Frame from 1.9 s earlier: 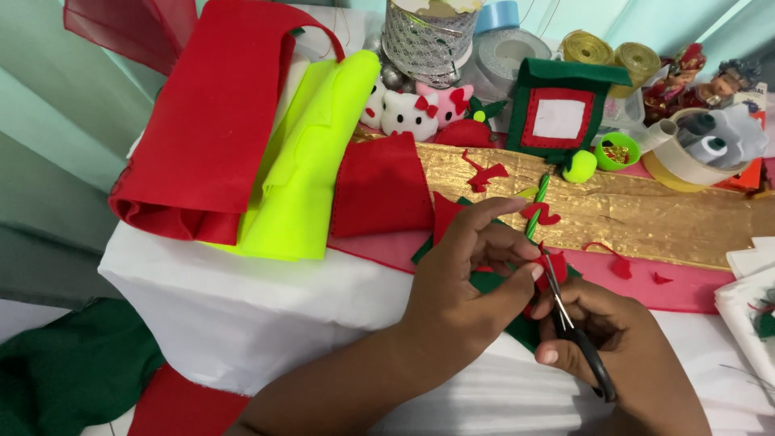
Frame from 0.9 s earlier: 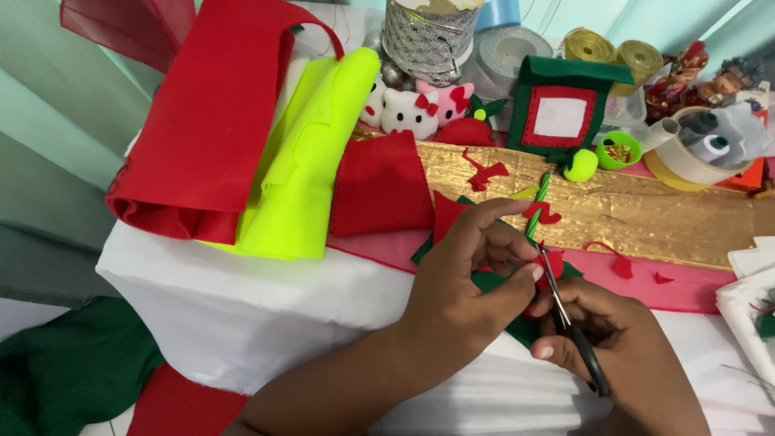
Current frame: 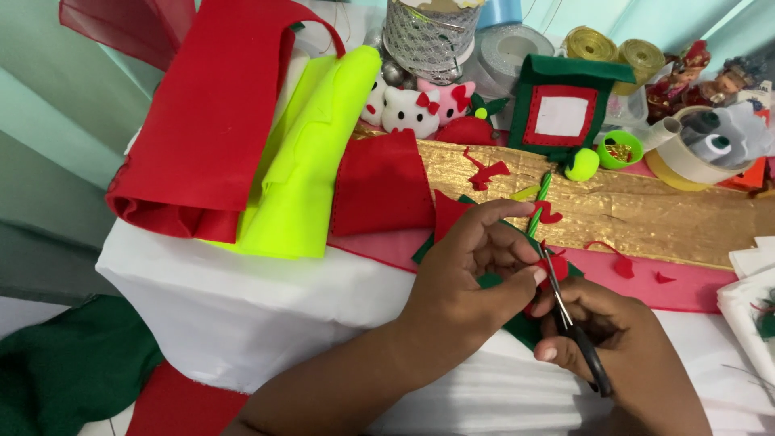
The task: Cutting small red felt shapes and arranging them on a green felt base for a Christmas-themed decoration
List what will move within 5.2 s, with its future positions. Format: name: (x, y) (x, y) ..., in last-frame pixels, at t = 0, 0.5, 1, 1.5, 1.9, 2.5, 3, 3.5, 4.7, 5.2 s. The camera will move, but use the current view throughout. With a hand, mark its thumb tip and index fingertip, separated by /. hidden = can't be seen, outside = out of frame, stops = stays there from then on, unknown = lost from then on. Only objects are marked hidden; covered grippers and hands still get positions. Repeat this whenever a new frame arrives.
black-handled scissors: (569, 325) (569, 327) (568, 326) (570, 326) (570, 325) (569, 324) (569, 323) (646, 304) (639, 312) (694, 309)
small red felt heart: (552, 269) (554, 274) (555, 277) (553, 273) (553, 272) (552, 268) (551, 268) (551, 277) (565, 301) (553, 283)
red felt offcut with a hole: (532, 308) (530, 308) (529, 306) (528, 306) (530, 307) (532, 307) (535, 303) hidden (549, 280) (549, 280)
left hand: (538, 275)/(531, 214) (539, 277)/(533, 219) (541, 280)/(531, 225) (538, 276)/(530, 227) (539, 275)/(530, 226) (539, 273)/(533, 228) (538, 274)/(535, 231) (557, 290)/(569, 260) (552, 294)/(566, 260) (537, 290)/(572, 260)
right hand: (532, 348)/(534, 318) (531, 352)/(534, 317) (530, 354)/(537, 315) (531, 352)/(535, 319) (531, 351)/(536, 319) (530, 353)/(537, 318) (524, 348)/(529, 309) (576, 310)/(600, 279) (582, 314)/(609, 295) (618, 293)/(663, 290)

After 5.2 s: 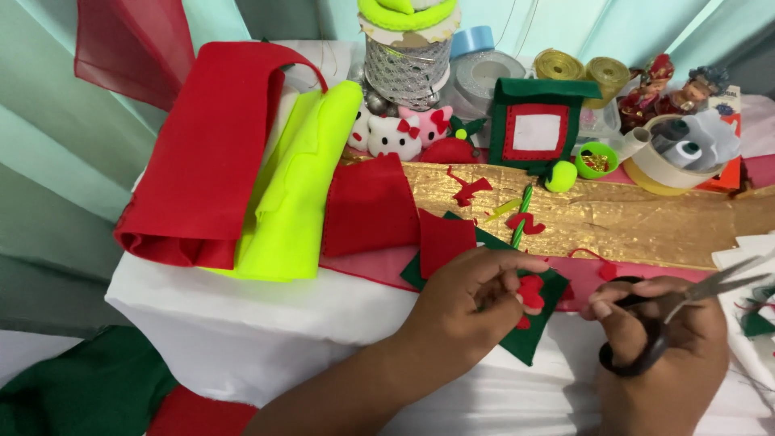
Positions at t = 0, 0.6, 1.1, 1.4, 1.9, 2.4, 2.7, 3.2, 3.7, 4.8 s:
black-handled scissors: (660, 310) (645, 315) (622, 273) (609, 264) (649, 277) stops
small red felt heart: (529, 292) (514, 319) (502, 342) (495, 355) (488, 358) (489, 357) (488, 358) (509, 341) (543, 282) (537, 296)
small red felt square: (446, 241) (446, 241) (446, 241) (446, 241) (446, 241) (436, 249) (462, 240) (534, 207) stops
left hand: (515, 300)/(545, 269) (508, 295)/(542, 288) (464, 295)/(488, 292) (477, 356)/(513, 358) (482, 357)/(509, 350) (477, 359)/(511, 349) (478, 357)/(513, 352) (487, 345)/(532, 333) (523, 285)/(550, 271) (525, 302)/(546, 276)
right hand: (595, 299)/(638, 293) (593, 310)/(688, 243) (620, 293)/(656, 260) (616, 297)/(619, 270) (545, 290)/(524, 271) (452, 283)/(442, 238) (499, 250)/(491, 231) (574, 278)/(585, 246) (553, 303)/(554, 279) (546, 312)/(541, 296)

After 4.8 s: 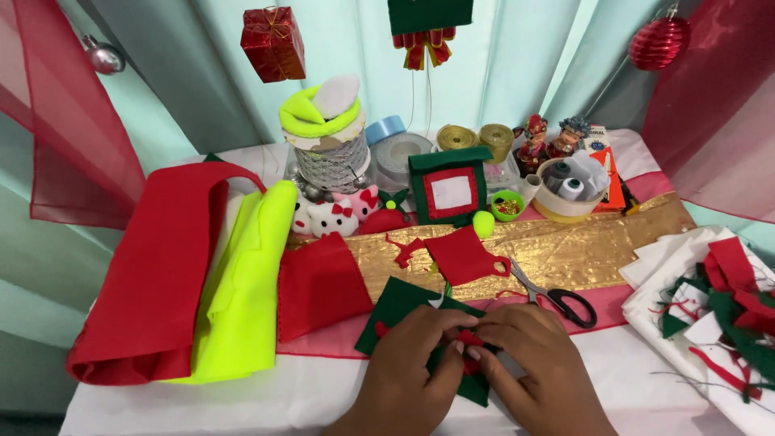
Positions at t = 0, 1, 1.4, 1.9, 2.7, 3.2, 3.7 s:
left hand: (458, 346)/(471, 318) (466, 343)/(467, 326) (465, 339)/(465, 331) (470, 348)/(470, 342) (470, 347)/(471, 345) (467, 339)/(470, 336) (459, 343)/(462, 334)
right hand: (480, 351)/(474, 337) (482, 352)/(478, 342) (493, 344)/(488, 328) (487, 345)/(481, 338) (478, 353)/(481, 341) (479, 345)/(479, 342) (513, 340)/(505, 338)

